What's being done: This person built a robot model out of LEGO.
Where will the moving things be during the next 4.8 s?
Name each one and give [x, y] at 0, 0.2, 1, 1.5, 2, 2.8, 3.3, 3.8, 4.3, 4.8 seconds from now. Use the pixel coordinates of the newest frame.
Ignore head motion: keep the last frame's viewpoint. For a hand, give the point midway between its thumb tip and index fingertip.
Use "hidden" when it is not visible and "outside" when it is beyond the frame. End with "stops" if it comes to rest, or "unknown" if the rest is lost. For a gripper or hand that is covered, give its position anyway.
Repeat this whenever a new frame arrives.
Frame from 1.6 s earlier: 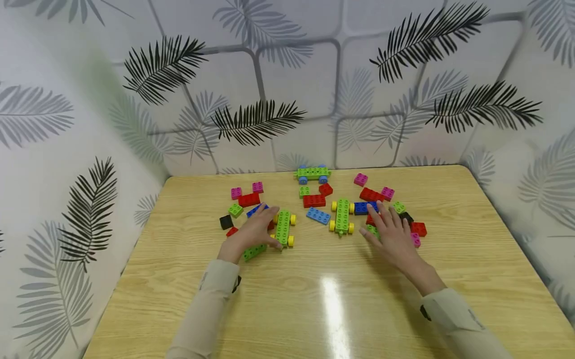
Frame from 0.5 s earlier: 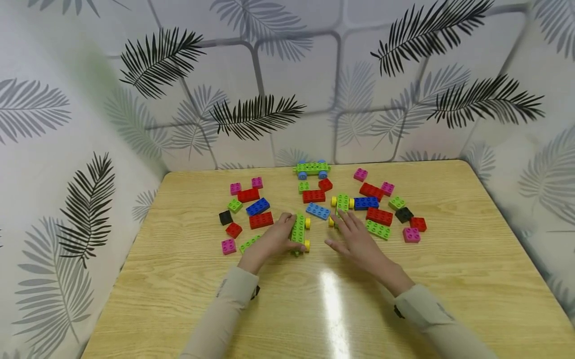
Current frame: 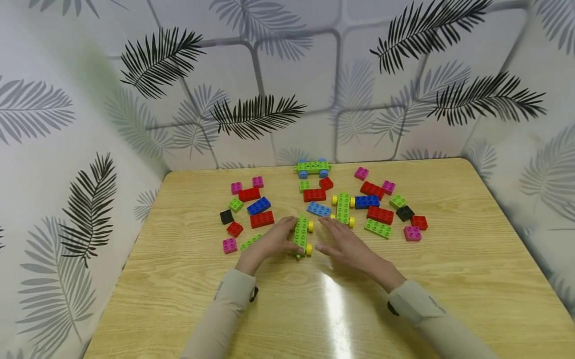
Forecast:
green LEGO car base with yellow wheels: [301, 236] [304, 239] [317, 248] [323, 252] [325, 253] [328, 256] stops
left hand: [302, 229] [305, 231] [317, 239] [322, 242] [324, 243] [320, 243] [279, 230] [237, 231] [236, 241] [239, 241]
right hand: [317, 227] [315, 230] [320, 241] [323, 243] [325, 245] [327, 247] stops

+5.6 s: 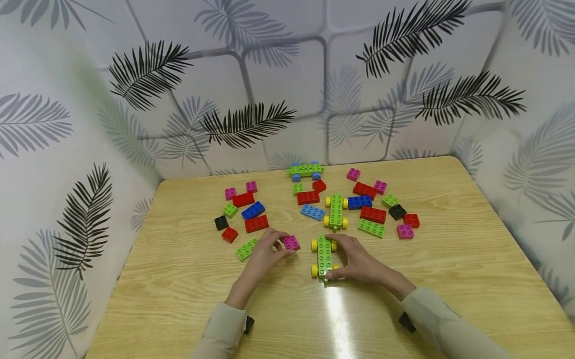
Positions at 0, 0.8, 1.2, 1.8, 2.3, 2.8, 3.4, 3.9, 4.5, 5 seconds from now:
pink square LEGO brick: [291, 243] [321, 247] stops
left hand: [293, 239] [322, 241] [323, 241] [324, 242] [323, 241] [323, 242] [325, 243] [323, 242] [328, 240] [328, 242]

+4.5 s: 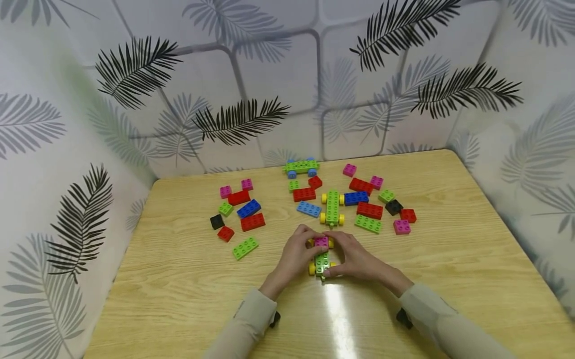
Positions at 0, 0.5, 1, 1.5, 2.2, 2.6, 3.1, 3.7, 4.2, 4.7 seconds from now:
flat green LEGO plate: hidden hidden hidden hidden [252, 246] [261, 252] [261, 249] [294, 244] [310, 242] [318, 243]
left hand: [324, 237] [324, 239] [322, 238] [289, 235] [258, 242] [269, 245] [269, 242] [298, 237] [313, 235] [320, 236]

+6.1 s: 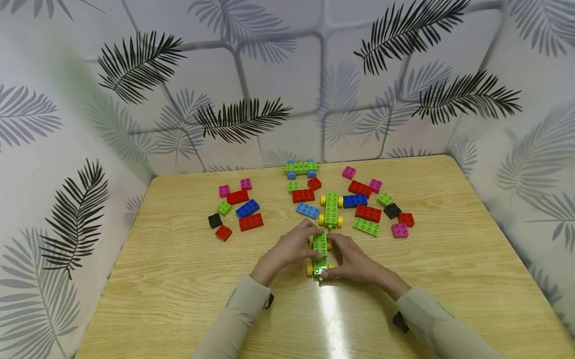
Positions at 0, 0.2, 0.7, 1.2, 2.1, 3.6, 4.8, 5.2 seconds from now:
left hand: [322, 239] [322, 240] [323, 240] [323, 240] [323, 240] [241, 227] [238, 232] [238, 232]

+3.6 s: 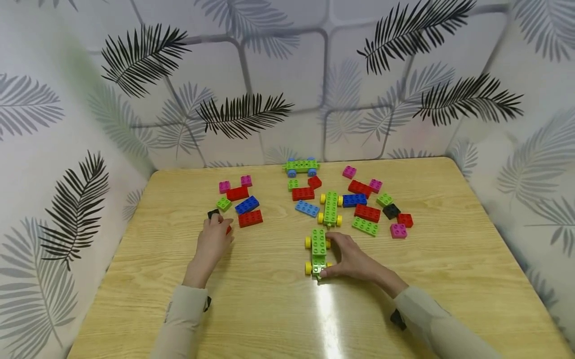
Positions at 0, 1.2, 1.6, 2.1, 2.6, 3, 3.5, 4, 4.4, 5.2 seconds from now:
red square LEGO brick: [228, 230] [229, 233] [229, 233] [232, 233] [240, 228] [261, 227] [295, 229] [313, 234] stops
left hand: [240, 223] [237, 229] [237, 228] [239, 228] [248, 223] [268, 224] [301, 226] [316, 230] stops
right hand: [320, 247] [320, 246] [321, 235] stops

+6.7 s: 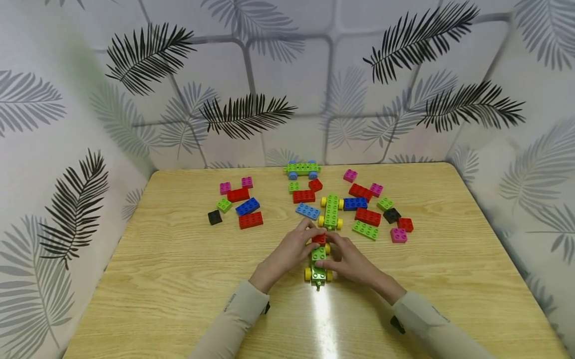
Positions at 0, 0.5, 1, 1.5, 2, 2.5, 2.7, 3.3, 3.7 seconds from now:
green LEGO car base with yellow wheels: [319, 269] [319, 269] [318, 268] [318, 268] [317, 268] [314, 266] [312, 266] [306, 262] [301, 257]
flat green LEGO plate: [319, 253] [319, 253] [318, 253] [318, 253] [318, 253] [315, 252] [313, 251] [307, 247] [301, 242]
red square LEGO brick: [319, 239] [319, 239] [318, 239] [318, 239] [318, 239] [314, 238] [313, 237] [307, 233] [300, 229]
left hand: [322, 234] [322, 233] [322, 233] [322, 233] [321, 232] [317, 232] [316, 231] [310, 228] [304, 224]

